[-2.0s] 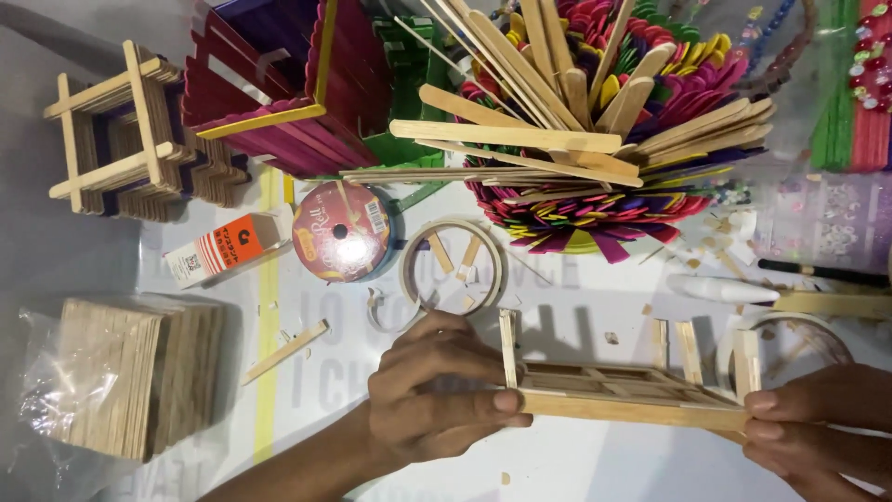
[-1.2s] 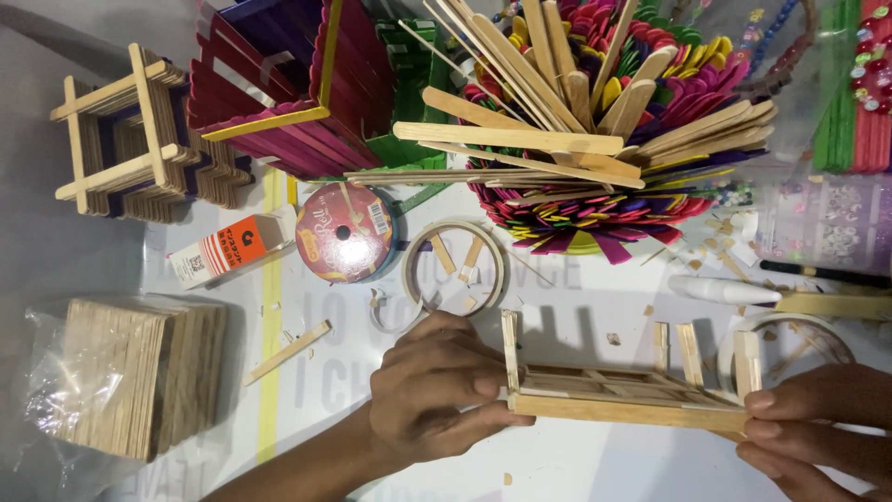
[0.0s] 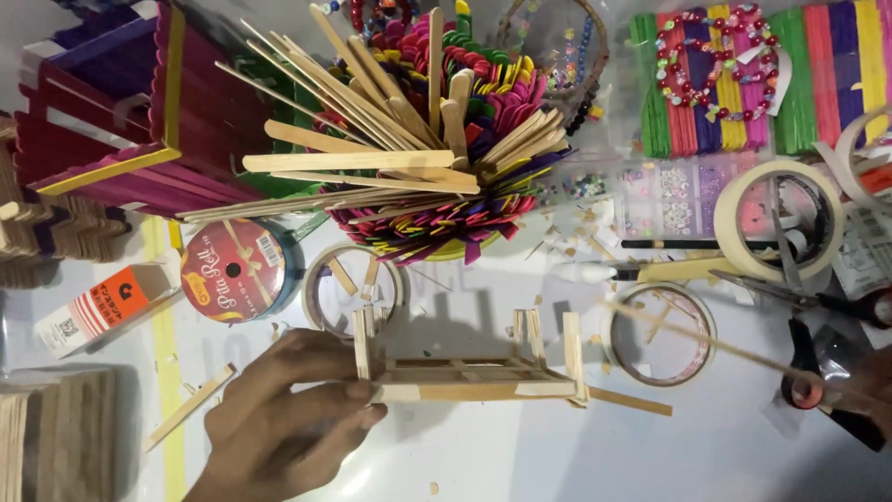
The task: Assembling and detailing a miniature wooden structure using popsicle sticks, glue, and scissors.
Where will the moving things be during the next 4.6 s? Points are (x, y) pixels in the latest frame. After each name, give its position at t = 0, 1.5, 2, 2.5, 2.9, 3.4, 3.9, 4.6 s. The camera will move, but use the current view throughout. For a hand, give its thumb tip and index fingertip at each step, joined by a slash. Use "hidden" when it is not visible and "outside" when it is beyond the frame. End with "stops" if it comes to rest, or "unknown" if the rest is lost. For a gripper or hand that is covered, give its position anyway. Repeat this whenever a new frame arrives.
miniature popsicle-stick structure with upright posts: (471, 375) (493, 418) (504, 432) (502, 421) (498, 410) (499, 412) (531, 409) (538, 401)
trimmed plain popsicle stick: (711, 344) (578, 377) (578, 377) hidden hidden hidden hidden hidden
left hand: (379, 407)/(360, 392) (391, 419)/(385, 407) (407, 422)/(378, 391) (411, 454)/(388, 422) (414, 474)/(413, 438) (452, 438)/(459, 435) (566, 445)/(532, 452) (580, 449)/(575, 438)
right hand: (842, 391)/(837, 370) (617, 438)/(593, 422) (624, 420)/(610, 397) (620, 424)/(642, 381) (607, 427)/(630, 382) (581, 461)/(617, 429) outside/(613, 458) (618, 465)/(614, 450)

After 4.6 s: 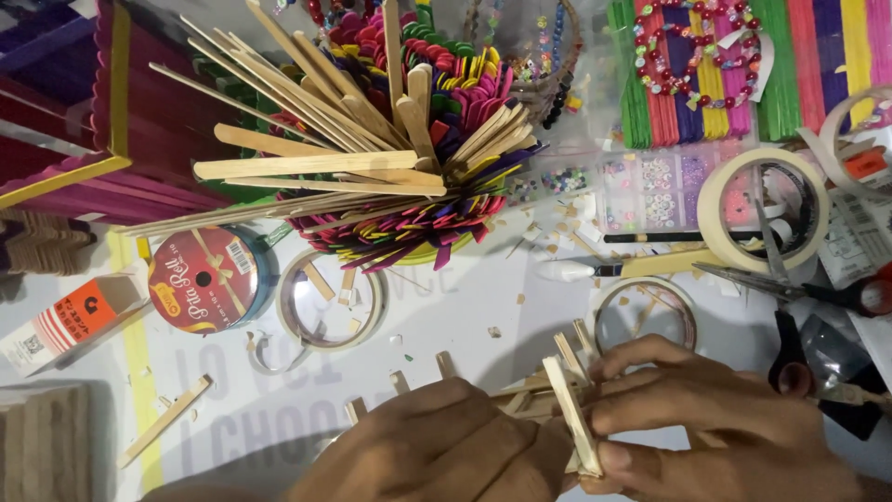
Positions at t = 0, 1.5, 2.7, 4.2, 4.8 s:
miniature popsicle-stick structure with upright posts: (513, 407) (505, 405) (482, 437) (506, 440) (460, 400)
left hand: (553, 458)/(549, 446) (410, 497)/(361, 419) outside/(428, 473) (486, 447)/(473, 422) (351, 351)/(371, 326)
right hand: (598, 469)/(592, 455) (607, 452)/(594, 433) (604, 481)/(602, 443) (595, 446)/(589, 412) (580, 494)/(564, 410)

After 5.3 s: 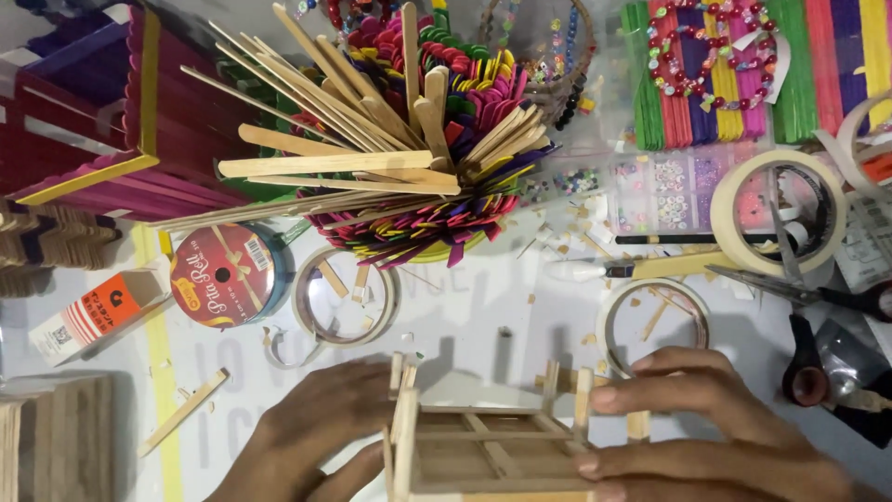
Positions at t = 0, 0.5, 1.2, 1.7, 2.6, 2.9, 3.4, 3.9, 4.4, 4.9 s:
miniature popsicle-stick structure with upright posts: (491, 449) (512, 464) stops
small white glue bottle: (574, 269) (574, 269) (581, 346) (594, 499) (245, 383) (200, 368) (207, 352) stops
cream masking tape roll: (780, 213) (780, 213) (780, 213) (780, 213) (780, 213) (780, 213) (804, 218) (808, 289) hidden outside
left hand: (389, 446)/(408, 409) (400, 449)/(397, 418) (275, 435)/(311, 416) (508, 488)/(517, 411) (354, 422)/(356, 367) (239, 360)/(213, 331) (242, 368)/(182, 299) (257, 498)/(272, 466) (569, 471)/(601, 403) (570, 427)/(572, 373)
right hand: outside/(582, 481) (663, 456)/(642, 402) unknown

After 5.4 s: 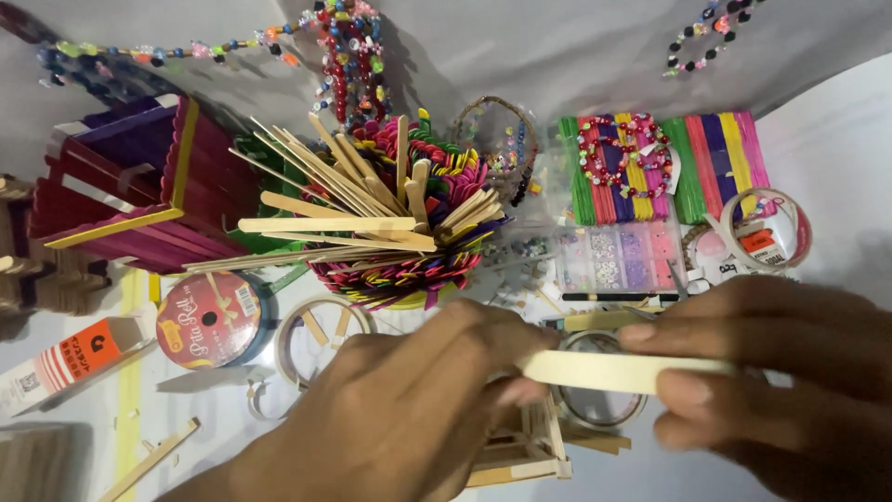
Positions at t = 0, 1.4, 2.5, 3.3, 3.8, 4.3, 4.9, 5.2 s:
miniature popsicle-stick structure with upright posts: (513, 453) (513, 453) (513, 453) (513, 453) (513, 453) (513, 453) (473, 447) (418, 423)
cream masking tape roll: (627, 374) (592, 334) (638, 271) (599, 375) (592, 401) (652, 250) (606, 277) (606, 277)
left hand: (531, 384)/(526, 352) (523, 362)/(540, 313) (543, 444)/(505, 446) (559, 405)/(553, 338) (588, 398)/(596, 368) (510, 441)/(526, 374) (427, 455)/(438, 448) (379, 435)/(396, 407)
right hand: (656, 429)/(675, 386) (644, 385)/(640, 356) (626, 270)/(627, 247) (683, 425)/(641, 396) (632, 429)/(615, 402) (630, 254)/(652, 262) (701, 316)/(685, 274) (604, 435)/(570, 397)

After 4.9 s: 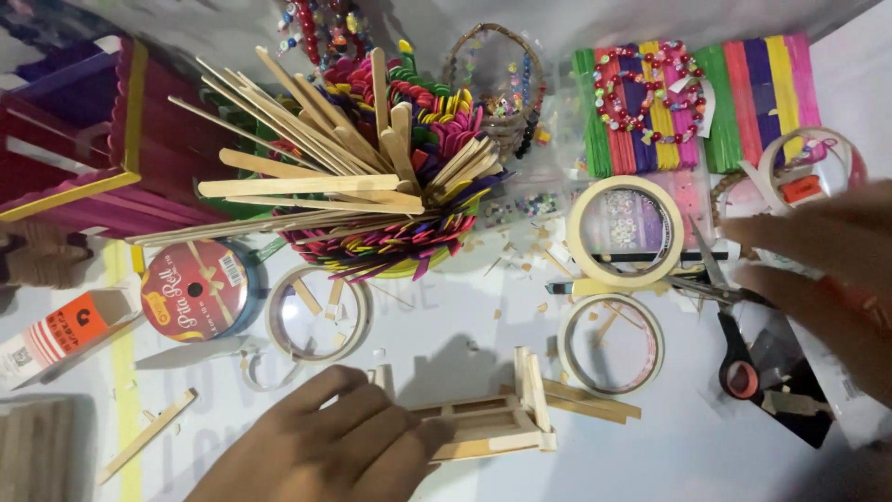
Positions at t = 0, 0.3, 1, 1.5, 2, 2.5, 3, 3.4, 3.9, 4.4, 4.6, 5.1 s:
miniature popsicle-stick structure with upright posts: (474, 423) (413, 398) (399, 405) (498, 405) (467, 375) (454, 367) (480, 363) (472, 364) (471, 361) (480, 359) stops
trimmed plain popsicle stick: (585, 397) (585, 397) (580, 447) (451, 479) (414, 400) (347, 388) (400, 385) (353, 381) (399, 383) (385, 371) (379, 369) (395, 360)
trimmed plain popsicle stick: (578, 407) (578, 407) (556, 457) (539, 496) (500, 431) (465, 419) (577, 406) (529, 458) (535, 452) (575, 445) (563, 448) (566, 447)
left hand: (423, 431)/(437, 423) (370, 411)/(389, 381) (386, 439)/(360, 408) (479, 455)/(453, 419) (408, 418)/(400, 365) (409, 412)/(408, 368) (406, 406)/(405, 383) (412, 409)/(404, 376) (423, 418)/(385, 381) (397, 410)/(398, 400) (413, 407)/(390, 389) (447, 373)/(442, 386)
right hand: (737, 273)/(720, 225) (619, 401)/(583, 362) (618, 444)/(609, 431) (582, 487)/(557, 451) (550, 423)/(517, 398) (520, 420)/(476, 372) (597, 383)/(565, 395) (539, 473)/(493, 381) (562, 399)/(500, 380) (600, 428)/(523, 383) (585, 416)/(523, 380) (569, 447)/(521, 379)

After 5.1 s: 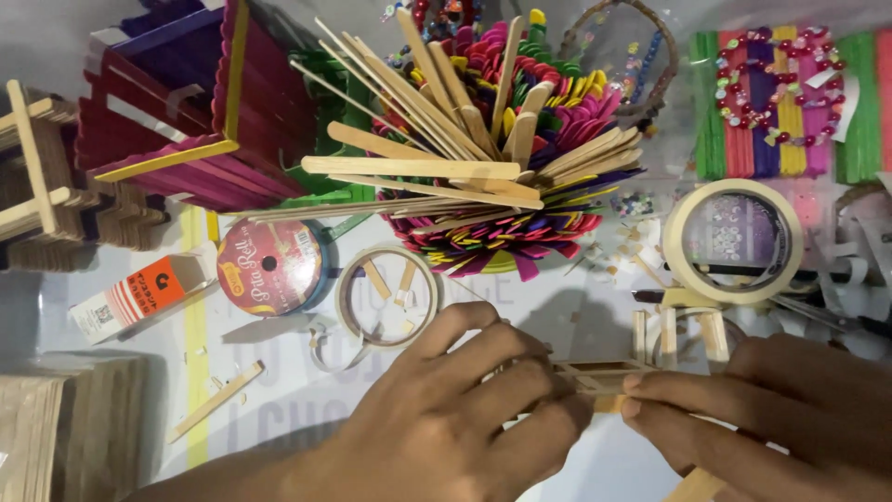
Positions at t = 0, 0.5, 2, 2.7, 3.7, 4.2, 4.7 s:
miniature popsicle-stick structure with upright posts: (606, 376) (606, 375) (609, 379) (713, 437) (678, 405) (676, 410) (660, 405)
trimmed plain popsicle stick: (608, 403) (606, 406) (618, 412) hidden (713, 447) (706, 449) (687, 448)
trimmed plain popsicle stick: (697, 487) (707, 489) (720, 488) outside outside outside outside
left hand: (580, 395)/(566, 405) (574, 391)/(573, 403) (554, 414)/(583, 410) outside outside outside (636, 493)/(635, 472)
right hand: (681, 479)/(629, 399) (700, 437)/(626, 401) (692, 458)/(644, 406) (744, 460)/(751, 442) (746, 427)/(761, 434) (753, 427)/(757, 433) (723, 443)/(726, 444)

